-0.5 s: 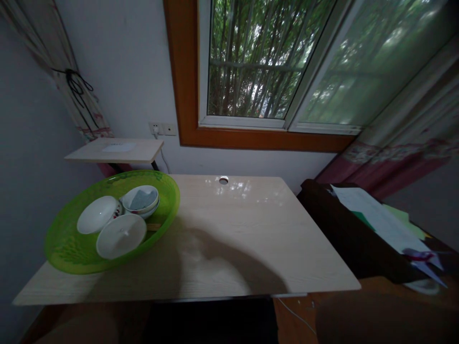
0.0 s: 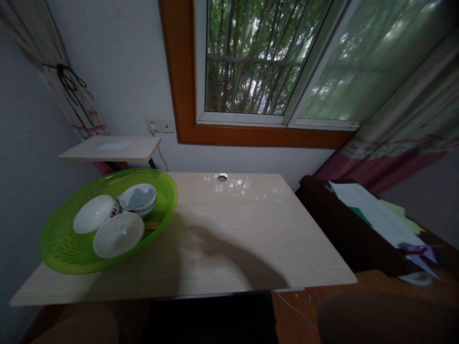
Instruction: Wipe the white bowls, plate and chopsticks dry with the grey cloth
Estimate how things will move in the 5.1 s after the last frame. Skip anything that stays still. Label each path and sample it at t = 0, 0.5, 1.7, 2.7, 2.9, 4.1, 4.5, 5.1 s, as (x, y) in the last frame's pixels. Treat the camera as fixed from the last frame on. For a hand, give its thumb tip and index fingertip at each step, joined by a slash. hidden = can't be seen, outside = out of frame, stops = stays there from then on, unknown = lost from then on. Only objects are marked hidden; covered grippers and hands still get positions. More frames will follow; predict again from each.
green plastic tray with bowls: (111, 219) (111, 219) (111, 219) (111, 219) (111, 219) (123, 214) (172, 205) (192, 205)

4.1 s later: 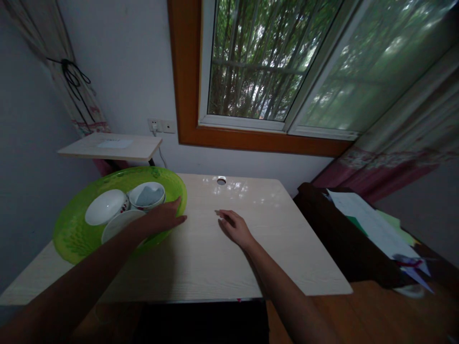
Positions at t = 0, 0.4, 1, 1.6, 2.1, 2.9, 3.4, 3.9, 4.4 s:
green plastic tray with bowls: (120, 214) (171, 207) (191, 208) (197, 207) (202, 206) stops
grey cloth: (148, 196) (148, 196) (148, 196) (148, 196) (214, 196) (233, 181) (236, 188) (230, 181) (237, 196)
left hand: (185, 215)/(182, 199) (222, 229)/(220, 207) (164, 182)/(169, 177) (163, 195)/(163, 177) (168, 192)/(165, 177) (166, 193)/(174, 187) (168, 195)/(174, 182) unknown
right hand: (222, 220)/(218, 212) (237, 208)/(234, 203) (247, 205)/(247, 200) (224, 191)/(220, 187) (217, 204)/(211, 197) (239, 185)/(232, 183) (242, 200)/(238, 191) (231, 192)/(231, 183) (240, 203)/(236, 197)

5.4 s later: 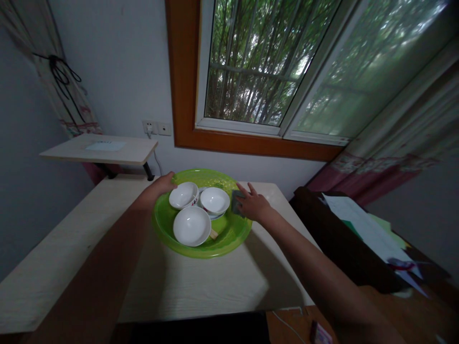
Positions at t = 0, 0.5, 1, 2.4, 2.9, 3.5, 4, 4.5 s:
grey cloth: (237, 202) (233, 221) (233, 197) (236, 219) (237, 221) (237, 212) (236, 221) (231, 241)
right hand: (238, 206)/(235, 198) (236, 223)/(241, 226) (234, 204)/(231, 202) (241, 217)/(240, 223) (243, 217)/(239, 222) (241, 210)/(238, 212) (241, 219)/(239, 222) (240, 261)/(230, 237)

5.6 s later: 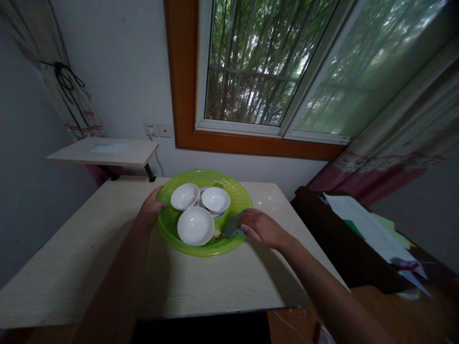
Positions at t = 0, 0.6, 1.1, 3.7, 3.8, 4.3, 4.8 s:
grey cloth: (233, 226) (230, 233) (236, 210) (235, 195) (233, 189) (237, 195) (242, 201)
right hand: (241, 228)/(239, 232) (237, 233)/(240, 239) (240, 213)/(239, 217) (231, 201)/(235, 204) (231, 200)/(232, 200) (240, 205)/(237, 205) (245, 203)/(247, 203)

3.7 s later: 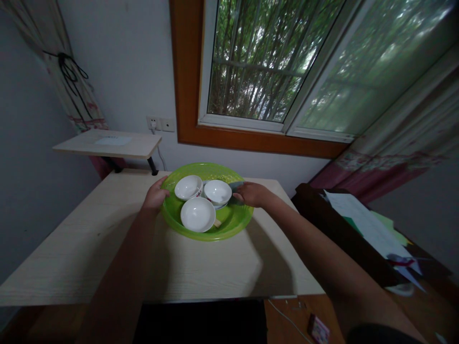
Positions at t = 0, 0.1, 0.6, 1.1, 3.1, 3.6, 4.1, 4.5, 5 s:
grey cloth: (236, 189) (234, 184) (239, 189) (243, 195) hidden (234, 222) (241, 201) (241, 203) (236, 219)
left hand: (171, 194)/(168, 176) (171, 194)/(168, 176) (173, 192)/(168, 176) (171, 194)/(167, 176) (176, 185)/(175, 171) (174, 190)/(165, 175) (174, 192)/(176, 177) (176, 188)/(180, 175) (177, 195)/(175, 179)
right hand: (233, 195)/(236, 198) (232, 195)/(233, 195) (241, 199)/(238, 200) (246, 197)/(248, 198) unknown

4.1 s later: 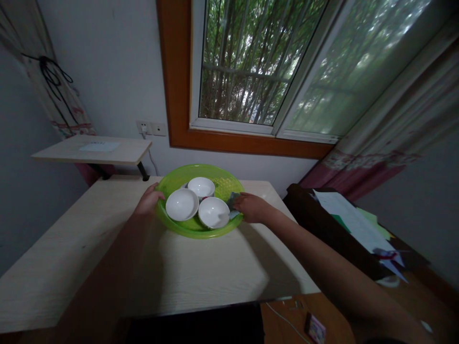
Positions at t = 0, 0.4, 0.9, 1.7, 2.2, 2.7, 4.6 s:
grey cloth: (234, 204) (234, 206) (229, 222) (238, 207) (233, 221) (207, 219) (207, 231)
right hand: (240, 214)/(237, 212) (241, 216)/(238, 215) (235, 238)/(236, 228) (247, 218)/(239, 217) (233, 222)/(244, 225) (204, 223)/(205, 226) (207, 242)/(219, 242)

